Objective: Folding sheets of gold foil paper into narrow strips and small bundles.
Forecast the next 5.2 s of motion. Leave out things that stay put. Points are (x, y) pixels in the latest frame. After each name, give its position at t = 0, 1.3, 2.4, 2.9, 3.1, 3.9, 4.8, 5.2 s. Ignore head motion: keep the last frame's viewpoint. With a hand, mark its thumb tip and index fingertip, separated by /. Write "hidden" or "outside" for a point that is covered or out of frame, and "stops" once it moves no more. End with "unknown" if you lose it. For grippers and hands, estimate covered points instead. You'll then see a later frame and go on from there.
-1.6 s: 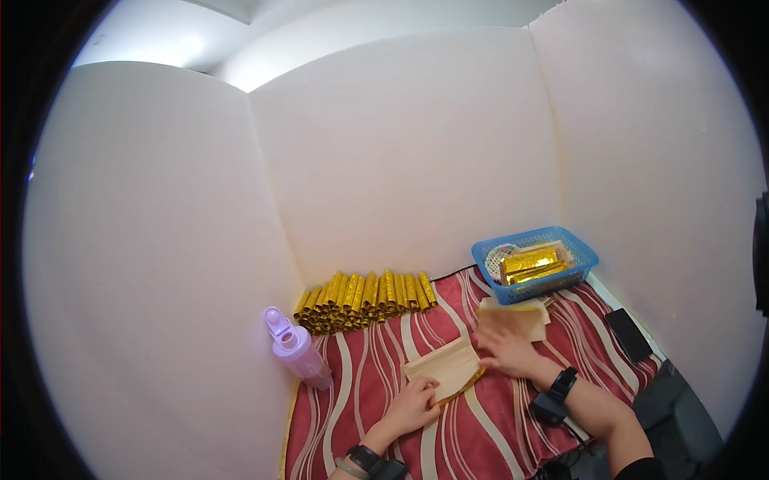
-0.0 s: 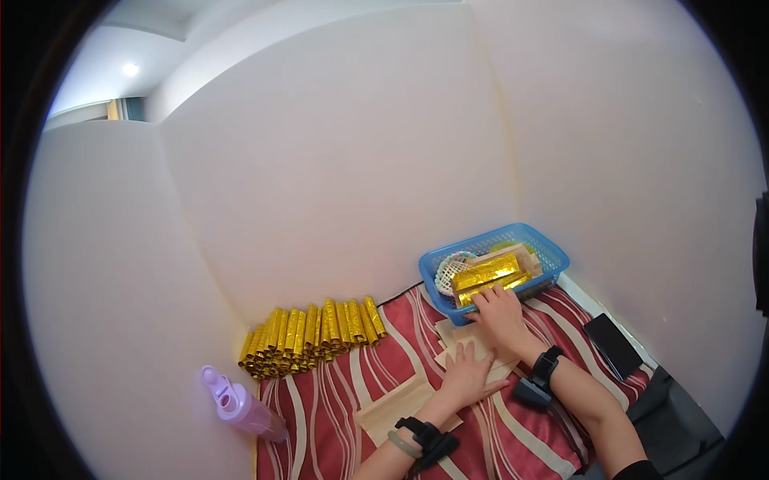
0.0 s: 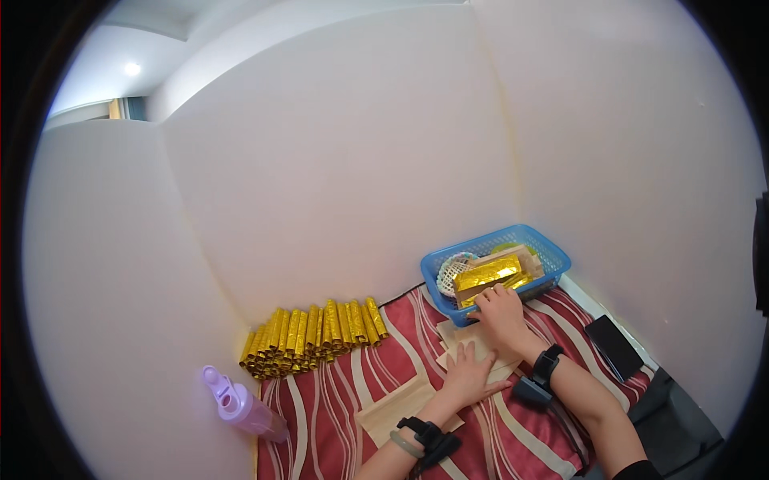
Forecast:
left hand: (505, 381)/(490, 347) (408, 454)/(401, 443) (397, 439)/(392, 433) (392, 434)/(384, 432) (388, 432)/(382, 429) (385, 434)/(380, 428) (397, 445)/(392, 436) (390, 435)/(386, 428)
right hand: (474, 317)/(479, 304) (437, 442)/(436, 427) (439, 420)/(434, 414) (432, 410)/(435, 405) (431, 409)/(433, 402) (435, 406)/(431, 397) (441, 412)/(436, 405) (434, 414)/(435, 407)

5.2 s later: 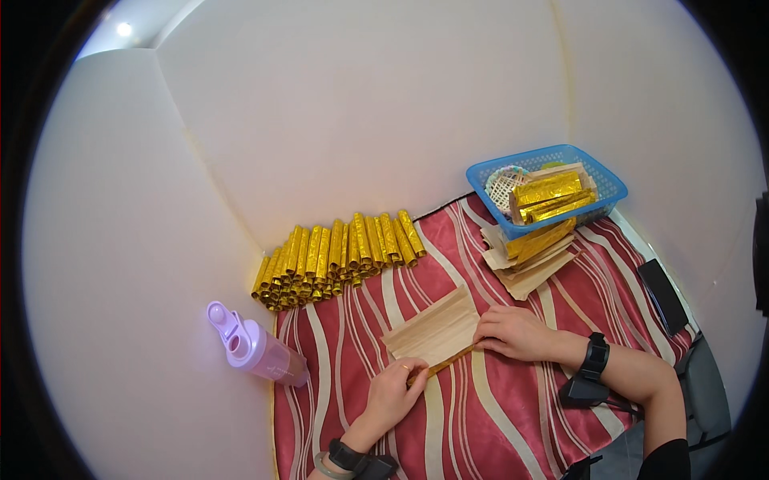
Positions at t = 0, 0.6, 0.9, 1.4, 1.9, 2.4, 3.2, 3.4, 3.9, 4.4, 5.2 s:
gold foil paper sheet with tan backing: (434, 331) (433, 331) (435, 330) (433, 330) (438, 338) (468, 402) (455, 382) (451, 381) (451, 379) (448, 374) (445, 367)
left hand: (427, 375)/(423, 366) (419, 374)/(429, 363) (422, 380)/(443, 366) (419, 383)/(439, 367) (406, 378)/(406, 362) (443, 396)/(450, 367) (431, 388)/(435, 372) (424, 387)/(429, 366) (445, 396)/(435, 367) (454, 419)/(440, 398) (439, 401)/(438, 390)
right hand: (479, 350)/(479, 342) (479, 345)/(472, 328) (471, 400)/(449, 356) (487, 402)/(470, 340) (484, 411)/(467, 370) (467, 387)/(451, 368) (470, 394)/(462, 345) (470, 397)/(462, 345) (478, 405)/(459, 349) (482, 398)/(472, 364) (473, 378)/(464, 351)

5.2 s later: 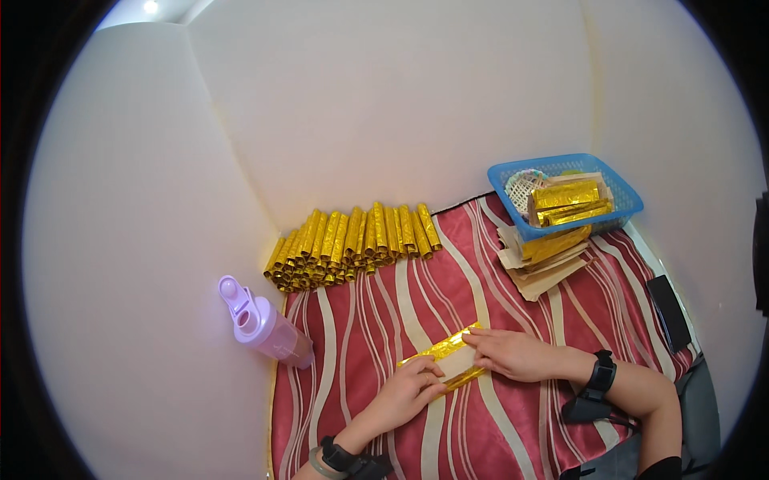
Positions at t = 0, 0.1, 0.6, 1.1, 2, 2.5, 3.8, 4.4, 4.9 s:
gold foil paper sheet with tan backing: (449, 361) (451, 363) (452, 363) (453, 362) (459, 361) (456, 365) (450, 345) (449, 344) (479, 347)
left hand: (441, 394)/(440, 384) (440, 391)/(440, 379) (436, 394)/(436, 373) (434, 390)/(439, 362) (444, 385)/(445, 374) (440, 395)/(437, 345) (437, 392)/(435, 382) (426, 391)/(437, 387) (433, 379)/(436, 356)
right hand: (476, 375)/(469, 347) (477, 370)/(469, 343) (482, 367)/(475, 351) (489, 360)/(485, 334) (476, 338)/(472, 322) (478, 383)/(462, 335) (477, 382)/(480, 370) (486, 380)/(475, 375) (473, 406)/(455, 391)

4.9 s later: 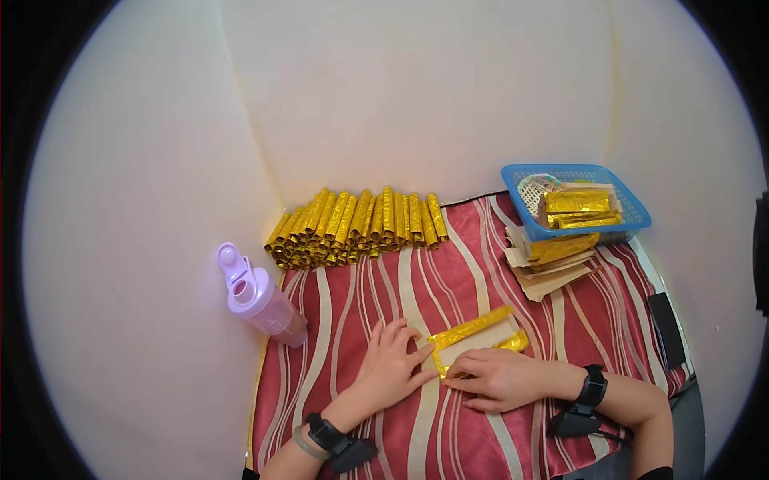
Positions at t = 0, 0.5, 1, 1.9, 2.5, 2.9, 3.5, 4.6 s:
gold foil paper sheet with tan backing: (478, 343) (485, 382) (458, 385) (448, 363) (448, 364) (448, 364) (448, 360) (453, 348)
left hand: (428, 372)/(433, 348) (434, 386)/(455, 363) (421, 365)/(424, 351) (418, 370)/(424, 341) (430, 403)/(427, 387) (438, 418)/(431, 388) (437, 403)/(430, 389) (457, 406)/(458, 394)
right hand: (467, 403)/(450, 386) (482, 362)/(459, 346) (475, 366)/(455, 342) (472, 364)/(464, 331) (475, 390)/(469, 358) (482, 409)/(470, 356) (475, 391)/(472, 355) (473, 381)/(467, 324)

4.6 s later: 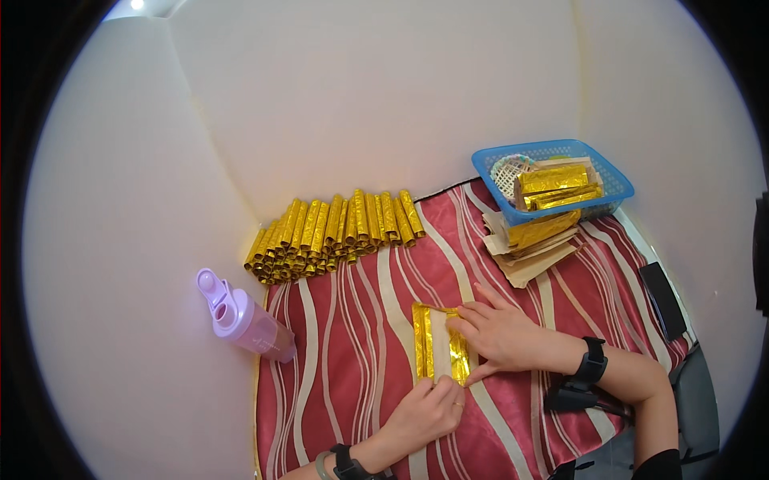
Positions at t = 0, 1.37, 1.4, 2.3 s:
left hand: (452, 403)/(451, 391) (412, 386)/(405, 381) (411, 386)/(404, 380) (407, 376)/(396, 373)
right hand: (467, 375)/(453, 319) (482, 356)/(483, 346) (482, 356)/(483, 346) (477, 352)/(478, 343)

